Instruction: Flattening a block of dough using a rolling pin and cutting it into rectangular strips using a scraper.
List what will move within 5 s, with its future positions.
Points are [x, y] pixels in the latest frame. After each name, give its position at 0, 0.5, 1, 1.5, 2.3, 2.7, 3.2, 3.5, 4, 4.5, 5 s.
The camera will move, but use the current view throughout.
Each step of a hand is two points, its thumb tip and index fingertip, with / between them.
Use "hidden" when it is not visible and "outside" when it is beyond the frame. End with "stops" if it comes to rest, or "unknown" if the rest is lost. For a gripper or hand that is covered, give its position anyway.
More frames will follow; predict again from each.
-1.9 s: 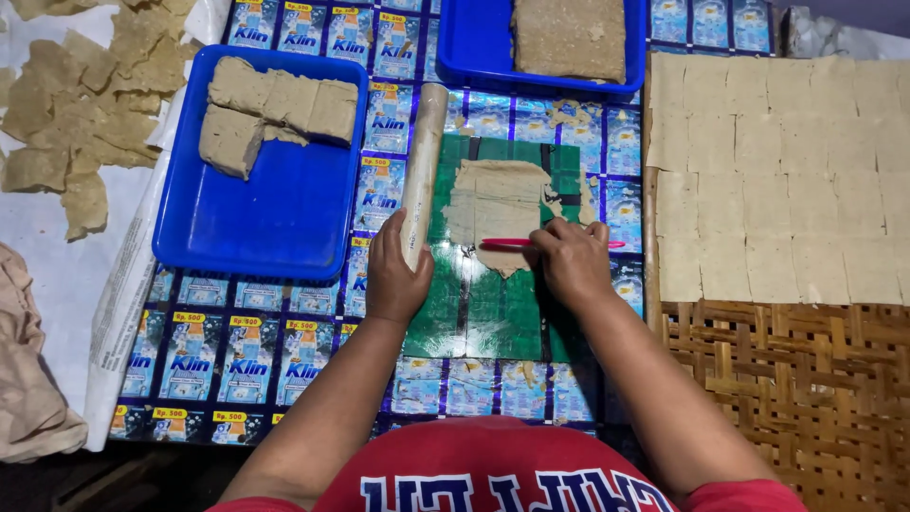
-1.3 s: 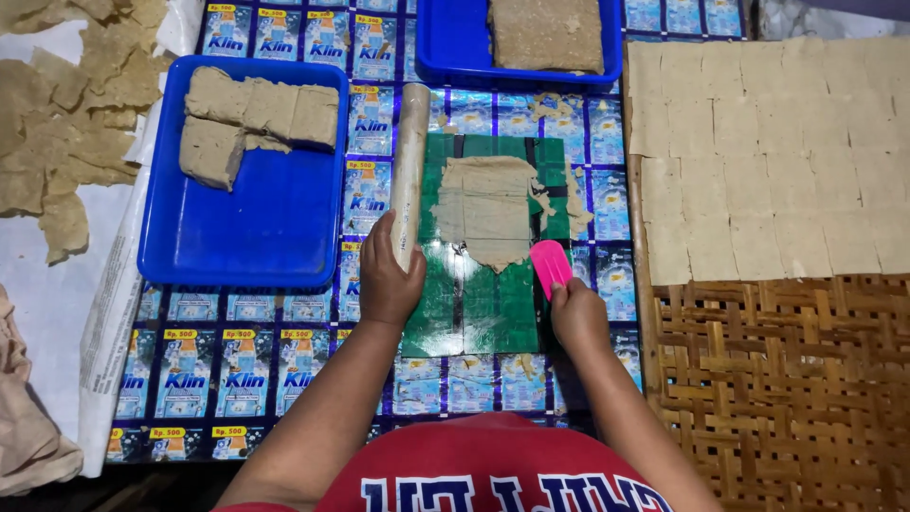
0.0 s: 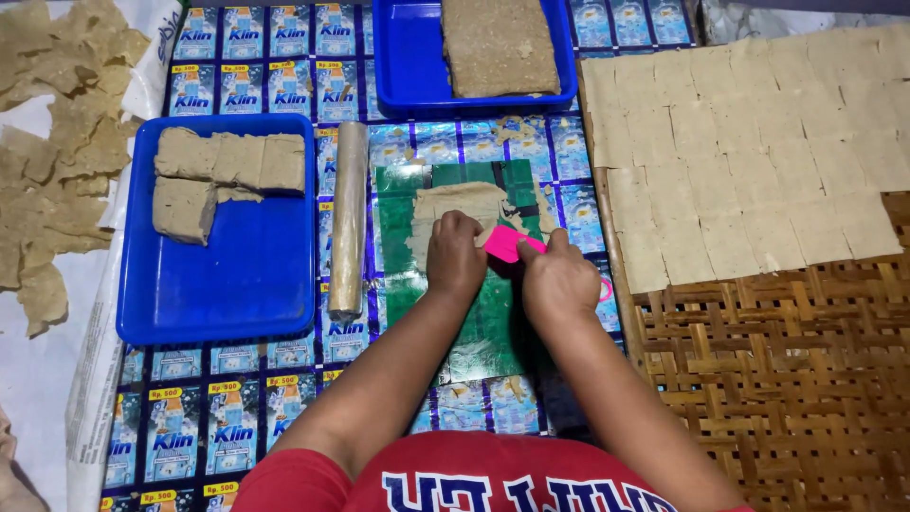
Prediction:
pink plastic scraper: [543, 260] [540, 271] [521, 274] [521, 274] [521, 274] [521, 274] [541, 263] [545, 269] [506, 264] [483, 260] [557, 239]
thin rectangular dough piece: [468, 232] [432, 225] [566, 291] [904, 276] outside outside hidden hidden hidden hidden hidden
flattened dough sheet: [455, 208] [455, 208] [455, 208] [455, 208] [455, 208] [455, 208] [455, 208] [455, 208] [455, 208] [471, 195] [487, 182]
left hand: [476, 246]/[478, 233] [428, 215]/[424, 196] [544, 274]/[554, 264] [598, 321]/[587, 272] [595, 321]/[583, 274] [591, 319]/[581, 272] [499, 294]/[492, 257] [449, 309]/[416, 272] [444, 298]/[436, 268] [417, 254]/[410, 220] [448, 212]/[453, 191]
right hand: [535, 263]/[523, 253] [513, 258]/[511, 239] [598, 295]/[588, 281] outside outside outside [553, 271]/[560, 245] [560, 279]/[538, 255] [505, 272]/[495, 258] [474, 262]/[459, 245] [550, 236]/[555, 229]

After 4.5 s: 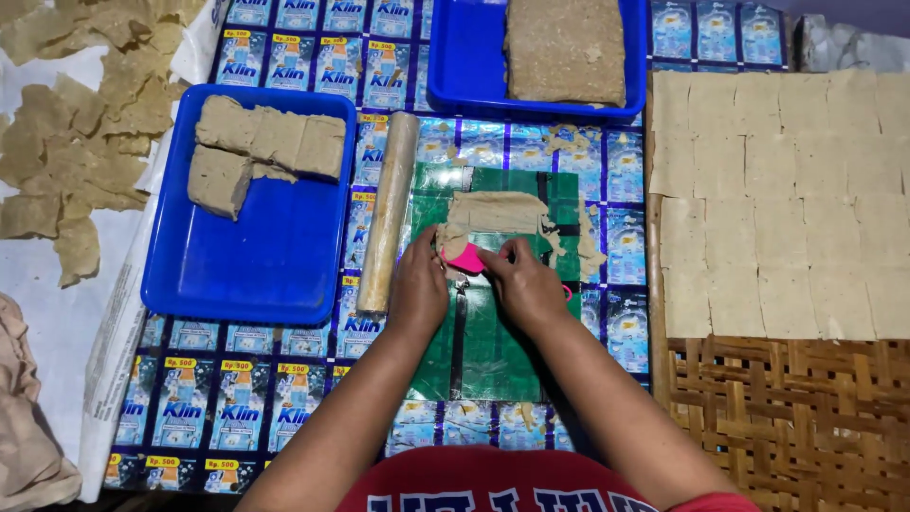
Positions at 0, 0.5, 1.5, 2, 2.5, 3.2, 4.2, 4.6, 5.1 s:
pale cylindrical rolling pin: [388, 213] [388, 213] [388, 213] [388, 213] [388, 213] [389, 198] [494, 216] [505, 211] [502, 217]
pink plastic scraper: [502, 272] [582, 260] [555, 241] [512, 254] [538, 241] [545, 218] [537, 308] stops
flattened dough sheet: [489, 218] [507, 209] [517, 201] [518, 214] [514, 209] stops
left hand: [434, 260]/[432, 225] [471, 221]/[478, 200] [484, 225]/[488, 193] [482, 233]/[474, 184] [481, 227]/[474, 180] [406, 235]/[373, 184] [487, 237]/[482, 186] [468, 173]/[459, 140] [466, 188]/[459, 148]
right hand: [491, 275]/[478, 256] [574, 260]/[580, 252] [548, 248]/[530, 223] [518, 277]/[522, 231] [539, 264]/[548, 219] [525, 215]/[539, 215] [531, 182]/[538, 191] [550, 178]/[551, 178] [542, 194]/[551, 161]

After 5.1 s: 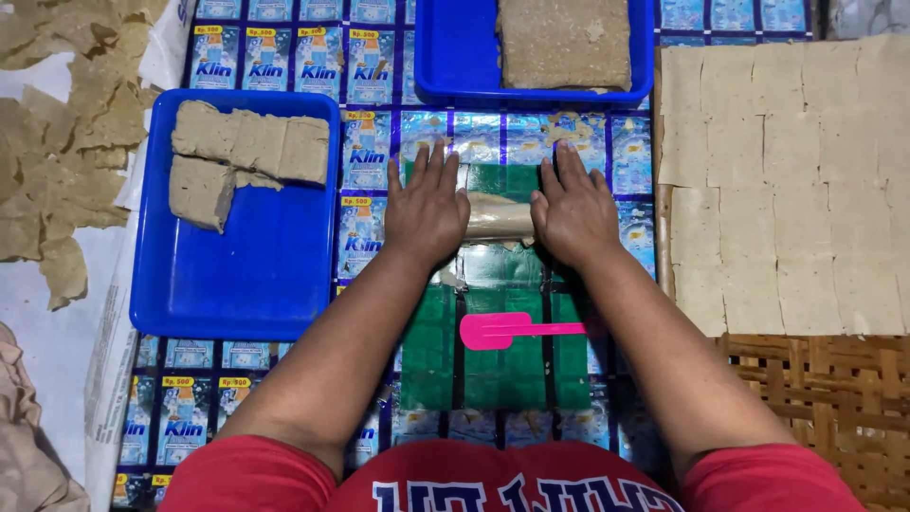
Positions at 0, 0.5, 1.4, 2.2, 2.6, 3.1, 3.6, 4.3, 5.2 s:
pale cylindrical rolling pin: [499, 220] [497, 235] [554, 208] [527, 208] [498, 222] [498, 217] [503, 255] [502, 234] [499, 243]
left hand: [461, 194]/[452, 154] [459, 193]/[454, 154] [430, 159]/[436, 131] [441, 214]/[445, 174] [447, 204]/[443, 175] [450, 190]/[441, 164] [464, 266]/[449, 227] [453, 204]/[443, 165] [452, 220]/[443, 191]
right hand: [537, 196]/[546, 161] [532, 196]/[539, 154] [590, 272]/[617, 236] [587, 256]/[606, 213] [532, 249]/[540, 202] [534, 205]/[557, 167] [544, 275]/[553, 229] [547, 199]/[560, 166] [546, 224]/[569, 189]

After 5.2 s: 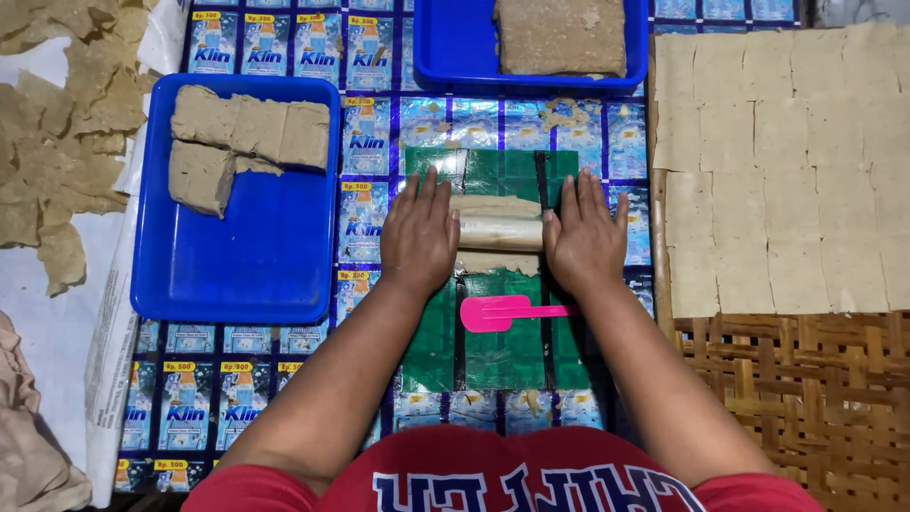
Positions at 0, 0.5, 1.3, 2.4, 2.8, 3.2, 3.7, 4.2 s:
pale cylindrical rolling pin: [500, 233] [504, 224] [507, 287] [499, 242] [499, 237] [500, 211] [489, 260] [478, 246]
left hand: [453, 210]/[444, 181] [451, 197]/[443, 161] [451, 324]/[447, 280] [457, 237]/[447, 198] [461, 234]/[444, 187] [458, 176]/[452, 145] [441, 271]/[439, 232] [435, 240]/[420, 200]
right hand: [549, 214]/[572, 178] [543, 193]/[556, 155] [545, 320]/[569, 271] [533, 237]/[559, 191] [532, 229]/[567, 185] [528, 176]/[543, 135] [535, 281]/[532, 235] [515, 228]/[537, 189]

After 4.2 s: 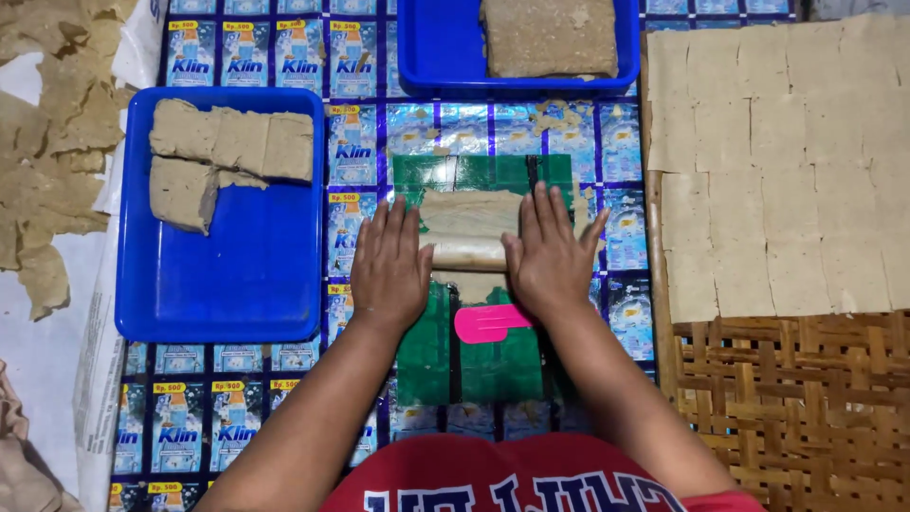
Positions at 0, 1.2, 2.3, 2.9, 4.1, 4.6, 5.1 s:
pale cylindrical rolling pin: [472, 253] [546, 292] [471, 196] [468, 265] [384, 222] stops
pink plastic scraper: [520, 320] [520, 320] [520, 320] [520, 320] [554, 331] [544, 313] [544, 280]
left hand: [428, 248]/[412, 208] [538, 235]/[538, 188] [430, 164]/[414, 115] [436, 301]/[427, 256] [413, 304]/[394, 267] stops
right hand: [508, 234]/[529, 195] [546, 347]/[581, 307] [496, 152]/[511, 106] [507, 287]/[529, 232] [547, 343]/[558, 340] [536, 322]/[548, 321] [535, 286]/[548, 285]

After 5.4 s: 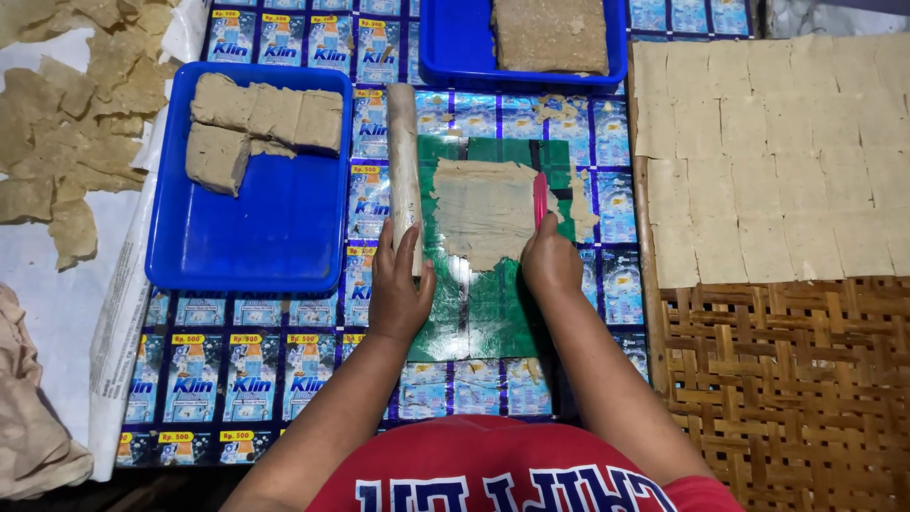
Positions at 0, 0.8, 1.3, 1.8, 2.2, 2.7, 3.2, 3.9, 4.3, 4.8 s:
pink plastic scraper: [543, 230] [478, 282] [475, 240] [477, 279] [522, 292] [624, 204] [595, 191] [527, 188] [610, 227] [590, 235]
right hand: [538, 232]/[550, 227] [471, 285]/[485, 281] [472, 236]/[484, 236] [473, 274]/[485, 275] [523, 300]/[525, 291] [607, 205]/[609, 205] [576, 201]/[578, 198] [509, 200]/[512, 194] [589, 233]/[592, 232] [573, 242]/[574, 241]

